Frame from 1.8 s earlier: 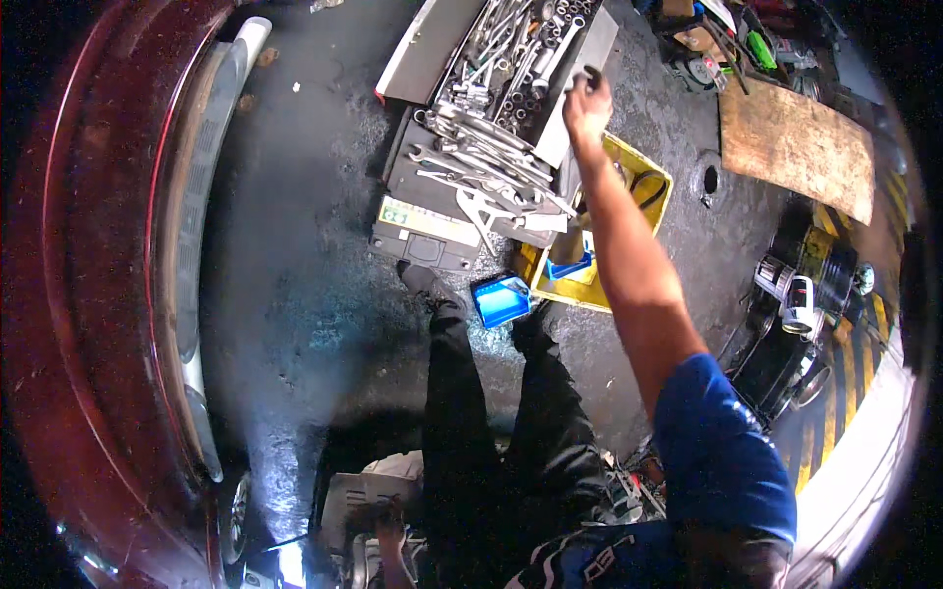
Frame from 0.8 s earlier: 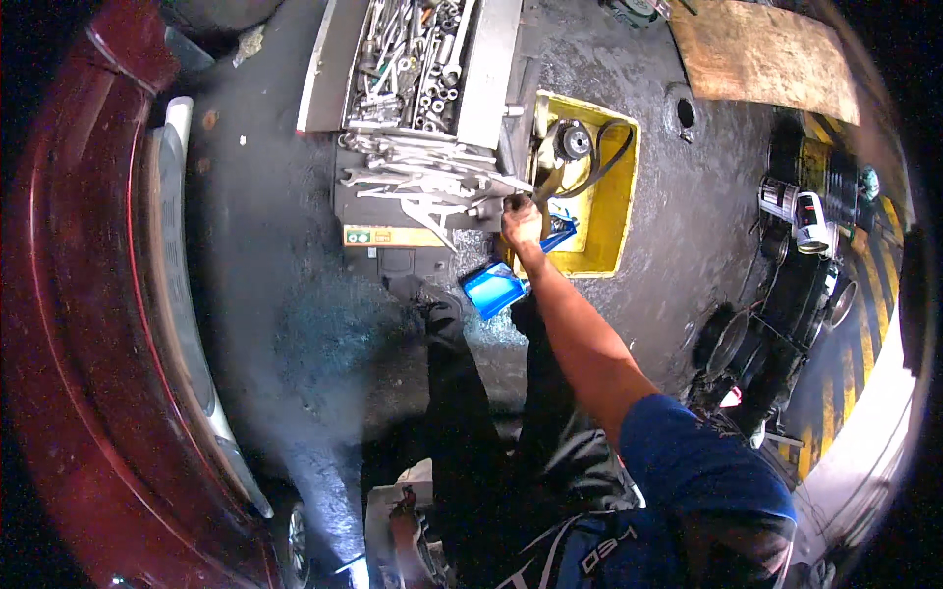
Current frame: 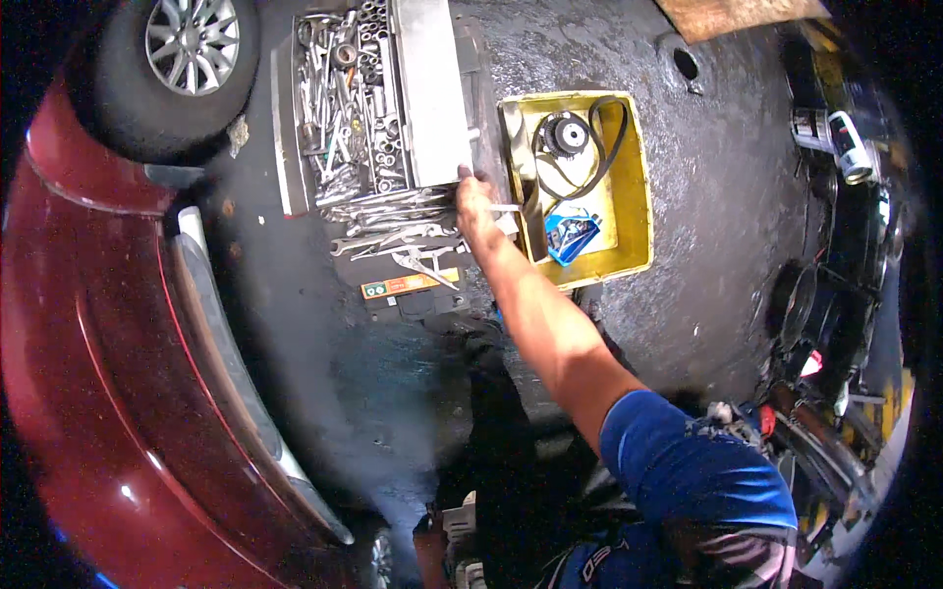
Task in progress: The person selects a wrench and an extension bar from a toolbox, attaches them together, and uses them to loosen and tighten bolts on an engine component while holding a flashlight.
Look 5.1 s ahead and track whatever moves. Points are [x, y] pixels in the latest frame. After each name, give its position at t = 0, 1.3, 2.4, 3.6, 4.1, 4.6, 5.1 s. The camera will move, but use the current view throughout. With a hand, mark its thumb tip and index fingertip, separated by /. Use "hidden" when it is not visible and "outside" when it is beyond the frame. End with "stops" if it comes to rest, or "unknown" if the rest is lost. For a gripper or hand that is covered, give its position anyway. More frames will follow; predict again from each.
long silver metal pipe: hidden [437, 80] [493, 96] [550, 306] [496, 385] [528, 427] [475, 398]
breaker bar wrench: hidden hidden hidden [533, 380] [489, 451] [511, 485] [445, 472]
deep steel socket: hidden hidden hidden [422, 398] [432, 434] [453, 477] [384, 457]
metal toolbox lid flap: [433, 88] [392, 123] [445, 87] stops
left hand: [437, 515]/[435, 515] [475, 533]/[461, 520] [458, 511]/[447, 501] [403, 385]/[415, 373] [425, 432]/[432, 424] [452, 479]/[452, 466] [396, 457]/[401, 463]
right hand: [458, 169]/[466, 172] [414, 111]/[441, 117] [501, 152]/[523, 147] [543, 393]/[562, 399] [498, 459]/[517, 459] [518, 496]/[532, 495] [449, 480]/[466, 483]

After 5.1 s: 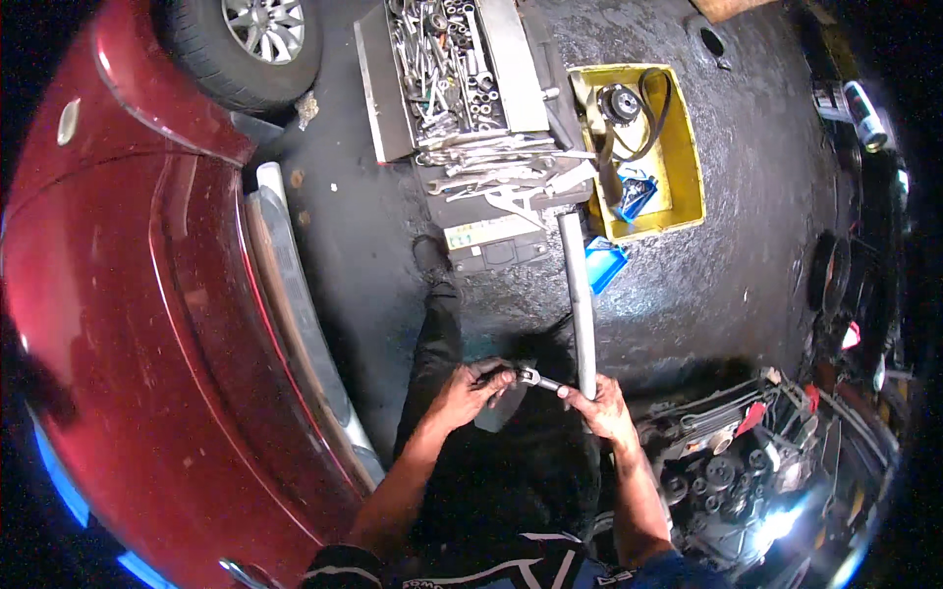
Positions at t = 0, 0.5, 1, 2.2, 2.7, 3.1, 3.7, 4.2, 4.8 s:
long silver metal pipe: [581, 303] [446, 250] [520, 249] [555, 238] [554, 226] [553, 234] [555, 233] [564, 244] [556, 224]
breaker bar wrench: [554, 387] [401, 329] [468, 333] [475, 325] [474, 312] [476, 313] [479, 315] [494, 326] [490, 312]
deep steel socket: [494, 375] [366, 297] [440, 278] [479, 270] [480, 254] [481, 256] [483, 255] [498, 263] [492, 251]
left hand: [508, 372]/[510, 383] [381, 295]/[375, 293] [457, 281]/[449, 264] [441, 35]/[432, 28] [441, 10]/[432, 23] [449, 43]/[409, 23] [443, 68]/[417, 28] [434, 64]/[410, 58] [450, 69]/[439, 65]
right hand: [561, 392]/[573, 399] [405, 335]/[419, 357] [471, 325]/[468, 346] [478, 287]/[481, 309] [480, 276]/[484, 297] [482, 274]/[485, 297] [483, 275]/[488, 300] [501, 286]/[503, 306] [494, 271]/[503, 295]

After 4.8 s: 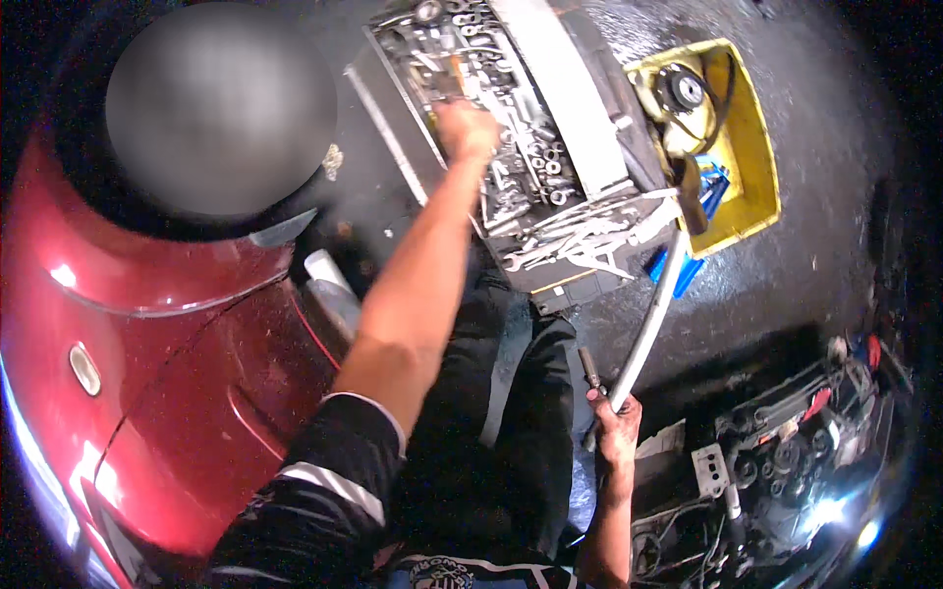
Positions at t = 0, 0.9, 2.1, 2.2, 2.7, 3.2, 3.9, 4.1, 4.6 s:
long silver metal pipe: [650, 327] [637, 311] [641, 316] [640, 313] [642, 313] [641, 313] [647, 311] [644, 297] [635, 265]
breaker bar wrench: [592, 434] [580, 426] [584, 422] [583, 421] [584, 421] [581, 422] [592, 425] [592, 419] [586, 408]
deep steel socket: [588, 365] [575, 351] [579, 350] [578, 348] [579, 349] [577, 350] [587, 353] [582, 345] [572, 325]
left hand: [485, 114]/[471, 111] [518, 171]/[471, 144] [469, 91]/[467, 87] [461, 124]/[456, 121] [482, 182]/[469, 178] [483, 155]/[467, 165] [484, 70]/[455, 80] [472, 83]/[450, 82] [475, 65]/[459, 81]
right hand: [593, 391]/[602, 411] [580, 379]/[589, 397] [583, 378]/[589, 393] [580, 377]/[586, 388] [584, 380]/[584, 383] [581, 380]/[582, 376] [591, 380]/[595, 391] [589, 372]/[599, 387] [579, 359]/[585, 371]

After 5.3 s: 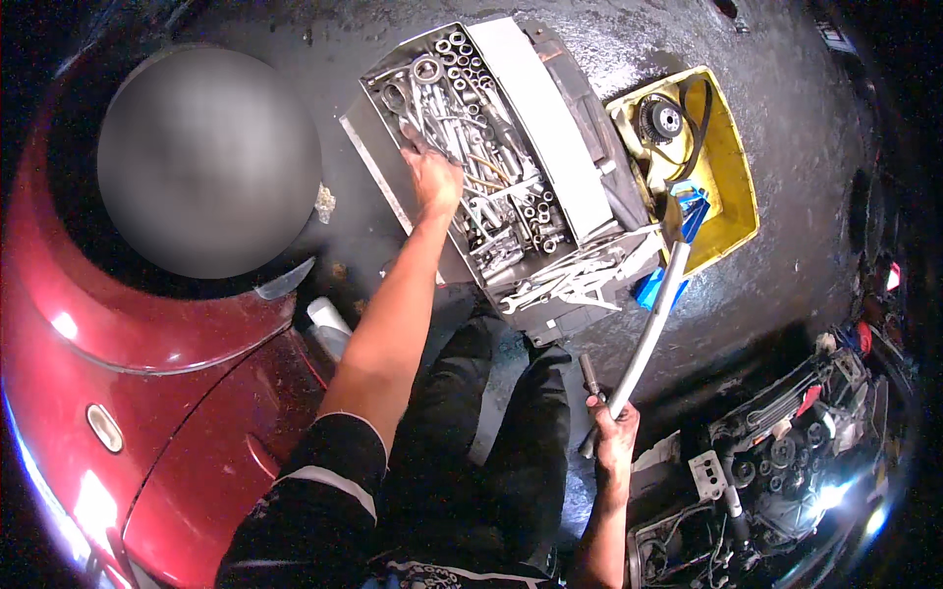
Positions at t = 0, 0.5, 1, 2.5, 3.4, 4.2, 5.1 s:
long silver metal pipe: [651, 334] [634, 321] [634, 327] [806, 479] [788, 564] hidden hidden
breaker bar wrench: [589, 440] [584, 435] [579, 438] hidden [760, 576] hidden hidden
deep steel socket: [588, 371] [575, 364] [574, 367] hidden [793, 560] hidden hidden
steel extension bar: hidden hidden hidden [681, 541] [854, 447] hidden hidden
left hand: [457, 153]/[433, 150] [465, 136]/[451, 110] [453, 153]/[442, 150] [752, 507]/[736, 497] [877, 440]/[872, 440] unknown
right hand: [593, 398]/[600, 416] [581, 391]/[584, 400] [577, 395]/[581, 396] [726, 552]/[719, 516] [790, 565]/[789, 559] unknown

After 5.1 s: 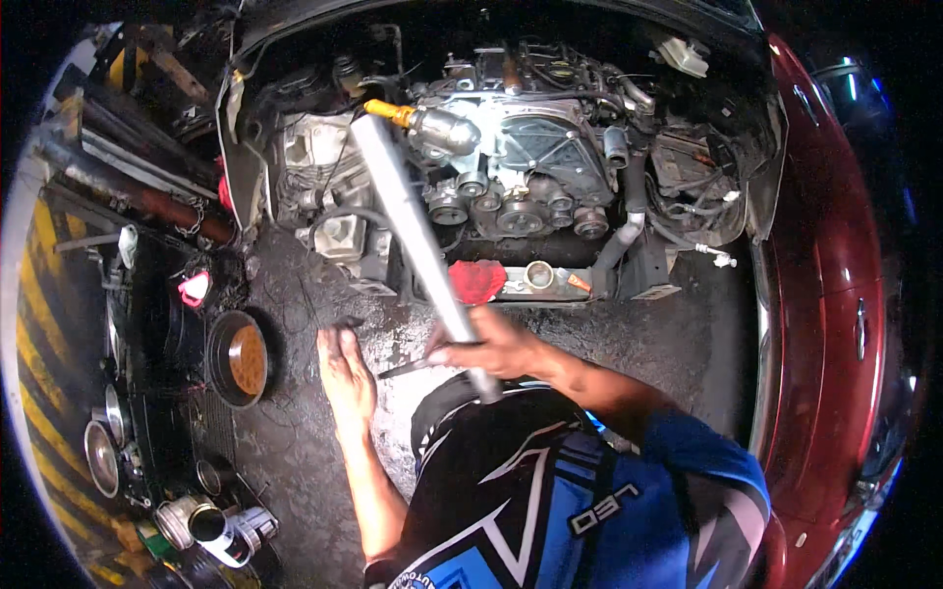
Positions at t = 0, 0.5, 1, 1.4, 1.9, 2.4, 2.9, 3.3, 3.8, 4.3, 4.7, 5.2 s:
long silver metal pipe: [418, 250] [608, 289] [630, 270] [667, 275] [680, 293] [689, 322] [716, 333] [717, 309] [637, 247] [475, 343] [467, 351] [478, 358]
breaker bar wrench: [540, 382] [545, 378] [567, 375] [613, 358] [595, 374] [599, 381] [634, 377] [631, 375] [628, 373] [653, 330] [607, 326] [597, 347]
deep steel socket: hidden hidden hidden hidden [465, 309] [485, 304] [528, 237] [528, 269] [605, 277] [738, 205] [685, 184] [606, 213]
steel extension bar: [404, 368] [476, 356] [518, 359] [543, 338] [534, 343] [548, 346] [584, 311] [559, 311] [637, 319] [740, 279] [697, 258] [627, 278]
left hand: [346, 335]/[342, 328] [423, 326]/[423, 339] [482, 314]/[460, 342] [435, 272]/[436, 286] [437, 289]/[449, 287] [448, 286]/[452, 265] [572, 366]/[552, 313] [670, 385]/[664, 335] [592, 319]/[572, 290] [438, 376]/[420, 360] [434, 380]/[415, 368] [428, 377]/[413, 362]
right hand: [435, 364]/[431, 355] [548, 376]/[534, 361] [571, 378]/[561, 362] [619, 351]/[593, 338] [596, 377]/[591, 359] [607, 383]/[593, 360] [643, 376]/[624, 349] [605, 371]/[615, 347] [660, 355]/[665, 349] [747, 339]/[742, 327] [713, 319]/[706, 311] [649, 330]/[641, 327]

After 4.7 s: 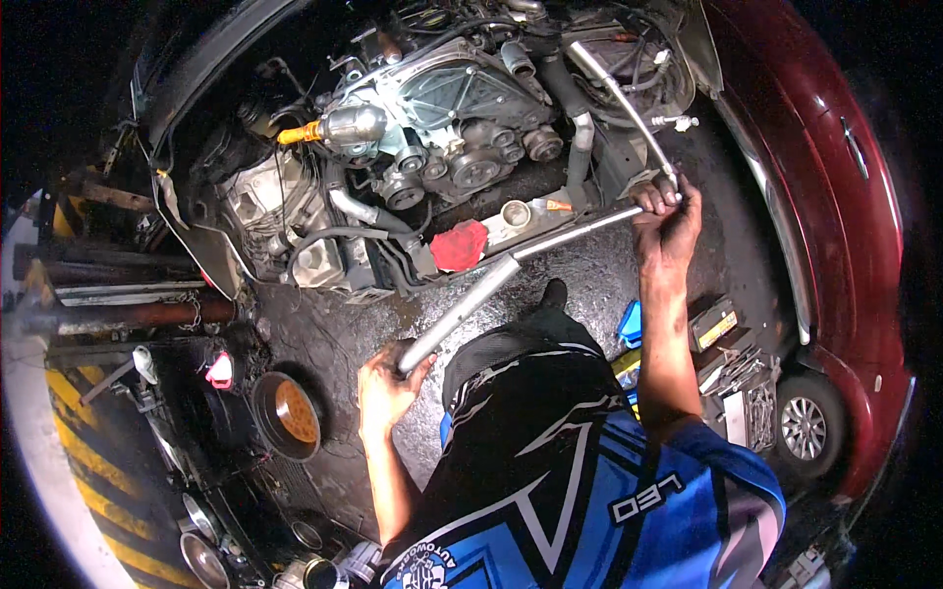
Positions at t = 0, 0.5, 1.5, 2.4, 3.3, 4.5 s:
long silver metal pipe: [454, 317] [468, 319] [511, 205] [497, 189] [486, 217] [513, 223]
breaker bar wrench: [578, 233] [580, 258] [569, 199] [554, 182] [555, 190] [572, 180]
deep steel socket: [586, 57] [525, 124] [559, 113] [536, 106] [537, 113] [546, 111]
steel extension bar: [638, 124] [578, 177] [569, 145] [547, 134] [549, 139] [559, 135]
left hand: [433, 358]/[413, 354] [429, 357]/[409, 348] [467, 227]/[455, 208] [459, 202]/[446, 192] [444, 225]/[427, 229] [477, 237]/[467, 238]
right hand: [686, 179]/[675, 174] [625, 219]/[616, 219] [580, 167]/[567, 165] [560, 152]/[546, 152] [559, 155]/[553, 167] [571, 151]/[566, 163]

